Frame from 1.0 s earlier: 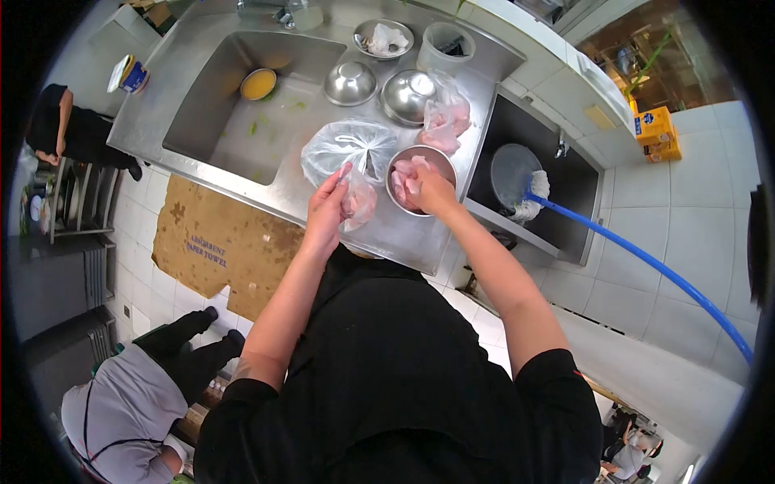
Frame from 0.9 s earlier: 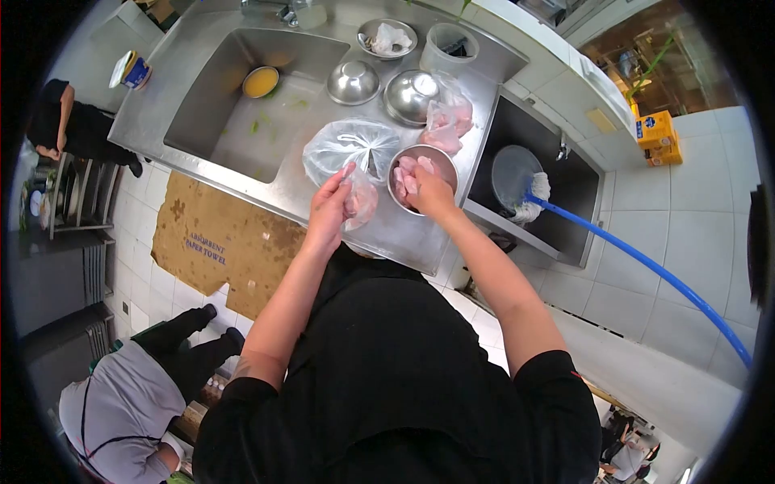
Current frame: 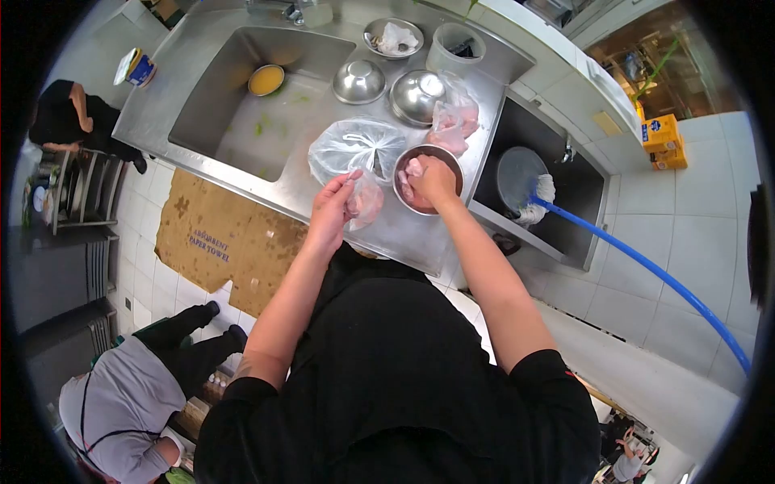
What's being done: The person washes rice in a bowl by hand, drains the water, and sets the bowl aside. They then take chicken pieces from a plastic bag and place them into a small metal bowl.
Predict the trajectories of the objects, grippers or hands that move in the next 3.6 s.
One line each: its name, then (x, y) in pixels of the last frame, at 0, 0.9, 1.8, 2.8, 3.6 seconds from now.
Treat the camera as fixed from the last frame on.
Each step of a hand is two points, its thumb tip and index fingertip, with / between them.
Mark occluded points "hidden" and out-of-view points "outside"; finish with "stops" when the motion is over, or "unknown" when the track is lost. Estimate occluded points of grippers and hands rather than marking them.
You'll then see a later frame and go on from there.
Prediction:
small clear plastic bag of chicken: (364, 201) (360, 202) (359, 199) (378, 99) (392, 90)
handful of raw chicken pieces: (413, 179) (430, 177) (431, 184) stops
left hand: (350, 182)/(359, 173) (339, 181)/(347, 180) (338, 172)/(349, 168) (395, 71)/(387, 74) (440, 137)/(434, 128)
right hand: (410, 172)/(418, 167) (431, 162)/(429, 158) (382, 176)/(387, 169) (486, 179)/(481, 178) (480, 165)/(480, 161)

